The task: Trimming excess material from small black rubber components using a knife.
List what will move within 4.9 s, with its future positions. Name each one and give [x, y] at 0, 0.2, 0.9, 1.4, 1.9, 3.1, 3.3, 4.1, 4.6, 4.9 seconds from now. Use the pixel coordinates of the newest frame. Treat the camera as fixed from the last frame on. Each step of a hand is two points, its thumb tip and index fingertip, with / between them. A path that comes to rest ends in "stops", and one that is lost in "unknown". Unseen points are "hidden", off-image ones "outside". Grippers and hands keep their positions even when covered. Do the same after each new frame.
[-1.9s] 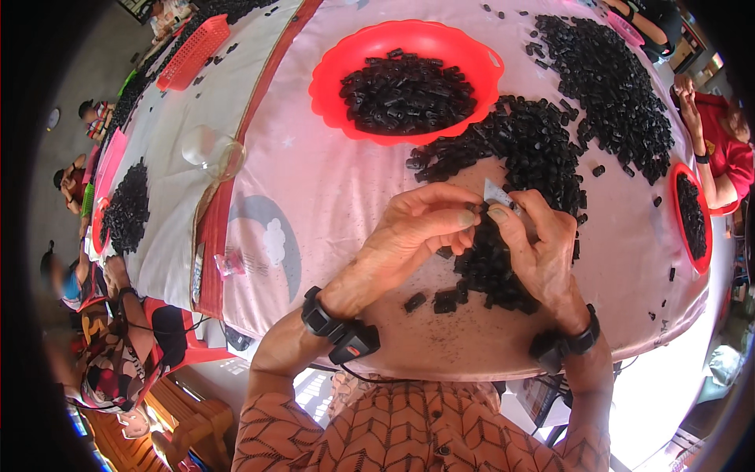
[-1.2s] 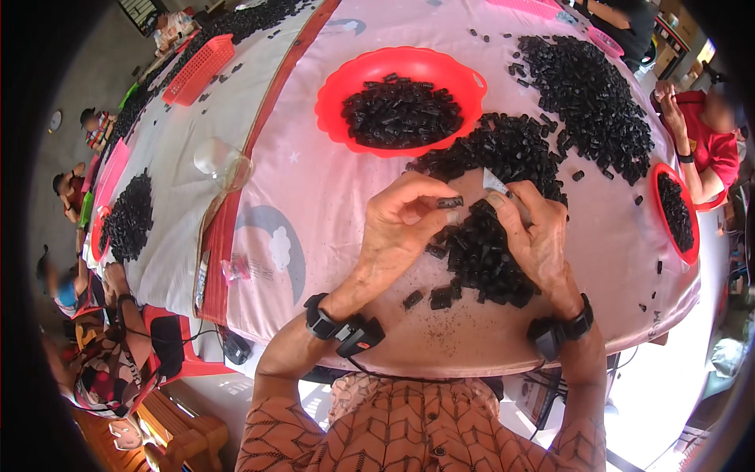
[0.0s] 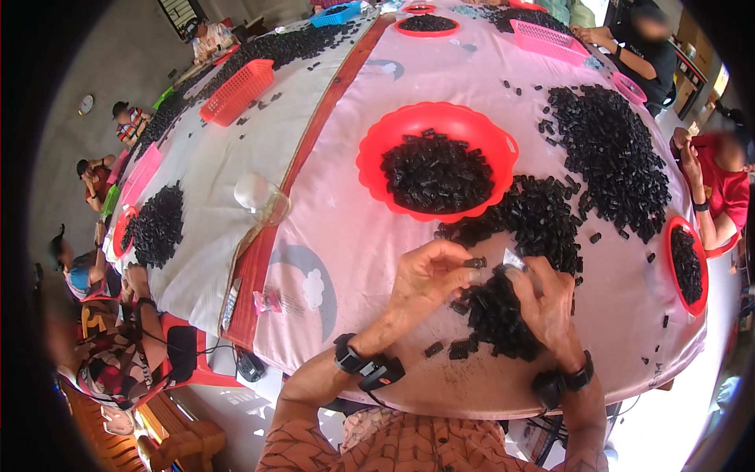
small trimming knife: [516, 262] [514, 265] [520, 251] [516, 253] [512, 254] [522, 267] [524, 269] [518, 260] [519, 260] [518, 247]
small black rubber piece: [475, 262] [472, 263] [428, 197] hidden hidden hidden hidden hidden hidden hidden
small black rubber piece: [459, 308] [459, 308] [459, 308] [459, 308] [455, 301] hidden hidden hidden hidden [479, 248]
left hand: [472, 274]/[468, 260] [471, 276]/[464, 261] [435, 207]/[427, 193] [450, 289]/[465, 282] [451, 307]/[464, 295] [538, 286]/[557, 268] [502, 263]/[518, 248] [480, 248]/[487, 240] [483, 264]/[486, 260] [474, 255]/[483, 237]
right hand: [511, 274]/[522, 269] [509, 275]/[520, 271] [517, 261]/[530, 262] [514, 265]/[527, 267] [512, 267]/[529, 274] [516, 267]/[521, 257] [514, 270]/[521, 266] [514, 265]/[524, 267] [519, 270]/[527, 274] [516, 258]/[529, 264]

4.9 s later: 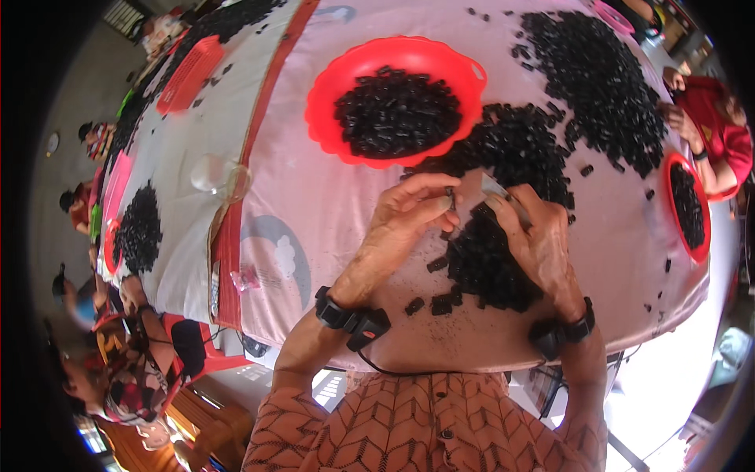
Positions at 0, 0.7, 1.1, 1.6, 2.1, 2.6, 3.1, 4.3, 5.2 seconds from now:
small trimming knife: [495, 189] [490, 197] [486, 204] [472, 215] [472, 214] [462, 232] [457, 233] stops
small black rubber piece: [449, 195] [446, 204] [448, 209] [449, 209] [455, 217] [457, 212] [456, 216] stops
left hand: [444, 203]/[454, 181] [443, 215]/[452, 192] [440, 206]/[445, 192] [433, 201]/[439, 194] [444, 210]/[459, 198] [442, 209]/[459, 198] [440, 213]/[455, 203] [440, 222]/[457, 210] [439, 221]/[454, 208]
right hand: [495, 202]/[511, 208] [491, 210]/[510, 219] [486, 219]/[506, 225] [472, 230]/[492, 230] [474, 230]/[490, 229] [460, 247]/[478, 238] [457, 249]/[482, 246] [455, 251]/[463, 233] [453, 252]/[475, 247]

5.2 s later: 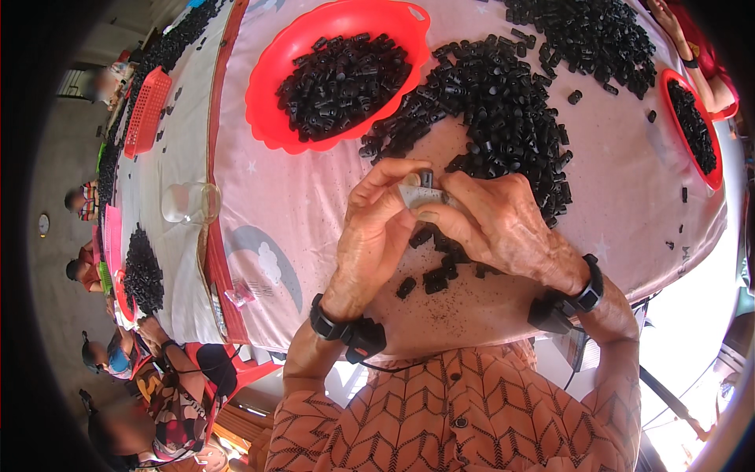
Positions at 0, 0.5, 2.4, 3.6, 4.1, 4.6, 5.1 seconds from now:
small trimming knife: [422, 197] [425, 199] [427, 198] [470, 138] [473, 124] [467, 133] [473, 131]
small black rubber piece: [426, 179] [424, 180] [425, 180] [452, 204] [296, 76] hidden hidden
small black rubber piece: hidden hidden hidden hidden [420, 199] [424, 198] [417, 158]
left hand: [403, 185]/[419, 166] [406, 183]/[423, 166] [404, 184]/[417, 165] [458, 212]/[457, 200] [320, 90]/[302, 72] [416, 203]/[430, 184] [405, 170]/[418, 139]
right hand: [426, 218]/[455, 206] [428, 217]/[454, 205] [428, 217]/[451, 202] [470, 156]/[476, 152] [473, 144]/[488, 147] [468, 152]/[482, 153] [471, 149]/[488, 153]

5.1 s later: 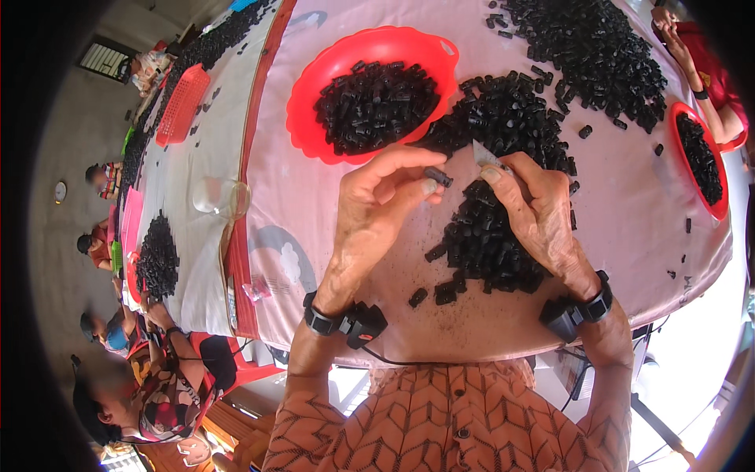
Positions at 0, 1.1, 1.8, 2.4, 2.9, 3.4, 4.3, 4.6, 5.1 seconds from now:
small trimming knife: [487, 158] [456, 194] [464, 185] [447, 208] [444, 209] [443, 214] stops
small black rubber piece: [438, 177] [438, 185] [444, 197] [442, 188] [444, 192] stops
left hand: [426, 188]/[440, 162] [431, 191]/[429, 176] [430, 197]/[444, 181] [424, 189]/[439, 171] [426, 194]/[443, 177] [429, 201]/[446, 182] stops
right hand: [485, 174]/[500, 179] [460, 210]/[474, 206] [464, 201]/[475, 199] [448, 223]/[463, 215] [447, 226]/[462, 216] [443, 232]/[464, 220] stops

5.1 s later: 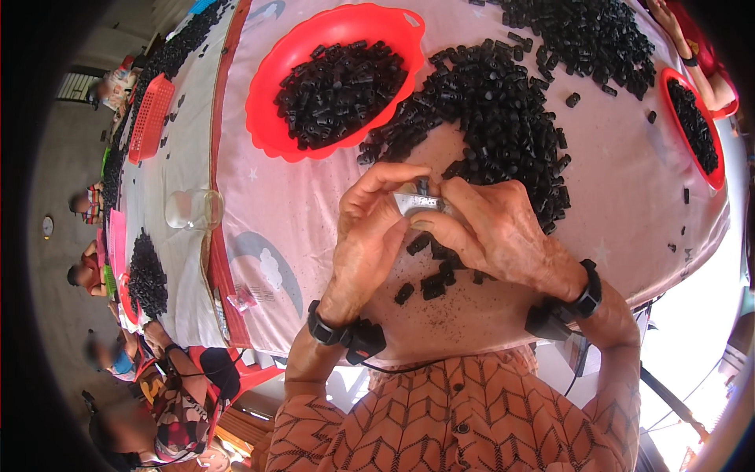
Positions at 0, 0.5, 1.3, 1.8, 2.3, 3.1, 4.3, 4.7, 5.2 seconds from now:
small trimming knife: [418, 204] [426, 195] [455, 160] [457, 157] [450, 165] [426, 199] [463, 155] stops
small black rubber piece: [422, 186] [423, 181] [419, 178] [427, 182] [415, 177] [421, 180] [428, 190] [421, 190] [391, 160]
left hand: [405, 191]/[423, 171] [405, 186]/[419, 166] [412, 188]/[420, 164] [424, 199]/[430, 164] [406, 183]/[415, 150] [405, 190]/[421, 161] [413, 193]/[424, 166] [407, 195]/[412, 168] [388, 175]/[380, 147]
right hand: [423, 226]/[448, 207] [428, 214]/[450, 204] [452, 175]/[467, 176] [455, 173]/[473, 177] [453, 180]/[470, 184] [430, 218]/[453, 204] [461, 171]/[478, 177] [458, 169]/[475, 176] [463, 166]/[478, 168]

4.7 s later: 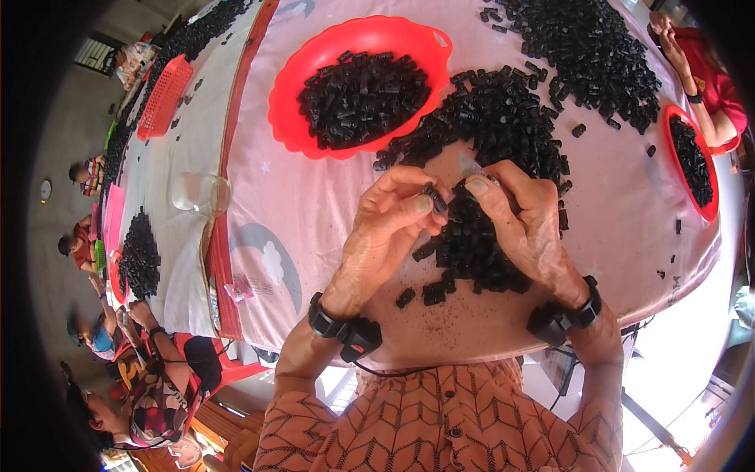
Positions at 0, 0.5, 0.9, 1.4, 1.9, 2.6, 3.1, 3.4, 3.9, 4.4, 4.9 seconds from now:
small trimming knife: [473, 169] [478, 168] [480, 153] [479, 160] [476, 162] [467, 175] [465, 177] [451, 195] [438, 209] [436, 211] [433, 213]
small black rubber piece: [435, 199] [410, 169] hidden hidden hidden hidden hidden hidden hidden hidden hidden
small black rubber piece: [425, 250] [425, 250] [425, 250] [418, 230] [413, 178] [410, 188] [410, 177] [416, 179] [435, 189] [437, 193] [440, 196]
left hand: [421, 203]/[428, 179] [405, 182]/[401, 156] [373, 176]/[372, 158] [415, 235]/[420, 222] [416, 200]/[419, 157] [405, 184]/[415, 165] [400, 177]/[415, 155] [404, 178]/[421, 157] [416, 192]/[437, 172] [420, 196]/[439, 177] [421, 204]/[439, 181]
right hand: [471, 184]/[485, 192] [476, 182]/[488, 186] [478, 172]/[492, 175] [477, 175]/[492, 179] [475, 178]/[494, 187] [466, 189]/[481, 191] [463, 192]/[481, 195] [453, 209]/[472, 208] [442, 224]/[462, 216] [437, 228]/[462, 217] [436, 233]/[449, 209]

